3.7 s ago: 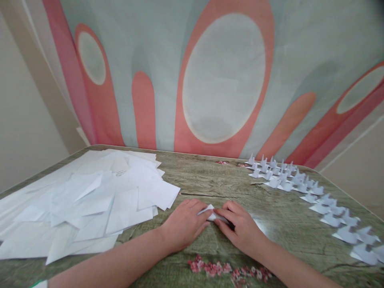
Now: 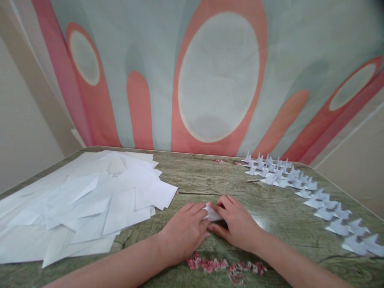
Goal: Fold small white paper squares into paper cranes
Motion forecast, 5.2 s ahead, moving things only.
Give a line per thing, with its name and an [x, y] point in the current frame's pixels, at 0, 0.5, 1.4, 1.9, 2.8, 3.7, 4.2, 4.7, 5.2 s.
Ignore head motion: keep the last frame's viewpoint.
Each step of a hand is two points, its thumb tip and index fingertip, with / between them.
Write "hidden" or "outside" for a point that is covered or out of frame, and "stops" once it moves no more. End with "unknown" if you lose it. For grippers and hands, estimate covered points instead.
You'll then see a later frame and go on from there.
small folded white paper: [212, 213] [207, 200] [206, 201] [206, 201] [206, 201] [205, 202] [206, 202] [206, 202] [206, 208]
left hand: [210, 236]/[210, 223] [210, 224]/[210, 208] [209, 225]/[210, 210] [208, 224]/[209, 210] [208, 226]/[210, 209] [195, 219]/[193, 209] [196, 216]/[194, 211] [198, 214]/[195, 211] [198, 212]/[193, 214]
right hand: [210, 226]/[209, 207] [211, 223]/[208, 208] [211, 221]/[208, 211] [212, 221]/[212, 211] [218, 218]/[209, 210] [220, 217]/[216, 212] [225, 209]/[218, 209] [217, 211]/[213, 203] [218, 212]/[218, 215]

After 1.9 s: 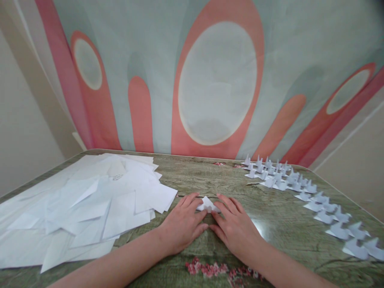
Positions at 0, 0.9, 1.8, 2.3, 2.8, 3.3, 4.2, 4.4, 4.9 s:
small folded white paper: [206, 204] [207, 204] [205, 206] [206, 205] [206, 205] [207, 211] [207, 212] [207, 212] [205, 208]
left hand: [208, 227]/[209, 213] [209, 229]/[210, 212] [195, 223]/[193, 212] [196, 220]/[195, 214] [198, 217]/[196, 214] [198, 215]/[194, 217] unknown
right hand: [212, 224]/[212, 214] [218, 222]/[209, 214] [220, 220]/[216, 215] [225, 212]/[218, 212] [217, 215]/[213, 207] [218, 215]/[218, 218] [221, 217]/[211, 215] [223, 217]/[211, 215] [216, 218]/[210, 218]

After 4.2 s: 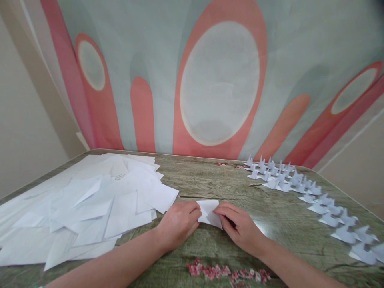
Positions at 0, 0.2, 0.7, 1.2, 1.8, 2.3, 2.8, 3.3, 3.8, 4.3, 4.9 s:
right hand: [222, 218]/[213, 216] [225, 218]/[213, 216] [218, 219]/[212, 219] [219, 207]/[221, 216] [218, 207]/[218, 212] [216, 205]/[213, 204] [215, 202]/[214, 207] [214, 203]/[213, 207] [216, 202]/[211, 205] [217, 203]/[211, 206] [214, 207]/[210, 205]

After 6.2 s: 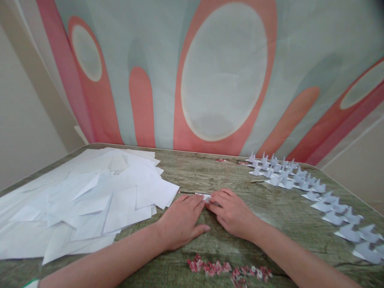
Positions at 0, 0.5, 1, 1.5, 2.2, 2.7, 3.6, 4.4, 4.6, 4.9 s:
small folded white paper: [206, 198] [209, 200] [208, 200] [206, 200] [207, 202] [206, 208] [206, 203] stops
left hand: [210, 229]/[207, 204] [209, 231]/[208, 206] [208, 225]/[205, 206] [205, 223]/[199, 206] [199, 210]/[202, 202] [201, 212]/[205, 205] [200, 214]/[200, 212] [199, 202]/[195, 203] [203, 211]/[206, 201] [219, 247]/[215, 211]
right hand: [214, 211]/[207, 209] [224, 212]/[218, 211] [225, 212]/[218, 212] [225, 206]/[218, 211] [215, 204]/[217, 203] [213, 207]/[214, 215] [217, 209]/[211, 211] [215, 200]/[219, 208] stops

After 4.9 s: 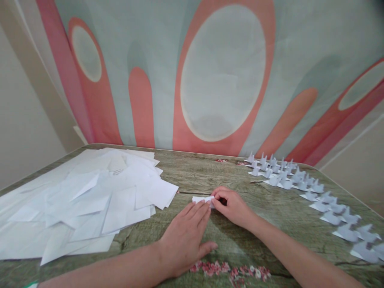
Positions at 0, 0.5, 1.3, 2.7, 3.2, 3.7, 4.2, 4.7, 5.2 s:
left hand: [218, 247]/[214, 211] [217, 247]/[214, 209] [216, 249]/[213, 209] [216, 248]/[214, 209] [216, 248]/[214, 209] [211, 240]/[212, 207] [210, 239]/[209, 208] [212, 230]/[210, 206] [212, 231]/[209, 205]
right hand: [214, 200]/[218, 208] [214, 202]/[217, 207] [214, 202]/[210, 200] [219, 198]/[216, 202] [218, 202]/[210, 200] [216, 203]/[209, 204] [216, 202]/[209, 203] [219, 209]/[208, 208] [218, 216]/[207, 209]

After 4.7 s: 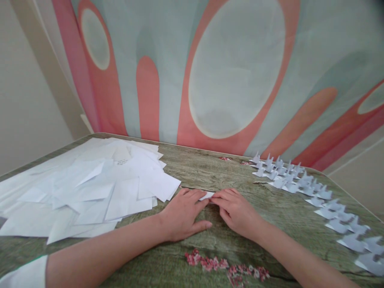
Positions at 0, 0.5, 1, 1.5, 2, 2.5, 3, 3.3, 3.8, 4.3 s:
small folded white paper: [208, 195] [210, 196] [211, 198] [210, 198] [207, 197] [208, 198] [208, 197] [209, 197] [210, 207] [220, 190]
left hand: [212, 226]/[212, 202] [212, 228]/[210, 201] [211, 227]/[209, 201] [210, 225]/[210, 204] [203, 216]/[198, 203] [203, 216]/[199, 203] [201, 208]/[199, 205] [199, 206]/[201, 201] [199, 205]/[201, 198] [213, 204]/[211, 187]
right hand: [220, 207]/[209, 204] [218, 213]/[207, 205] [226, 211]/[216, 208] [227, 210]/[217, 207] [228, 210]/[218, 208] [228, 209]/[218, 209] [225, 200]/[217, 190] [221, 204]/[215, 191] [219, 207]/[215, 198] [229, 195]/[227, 191]

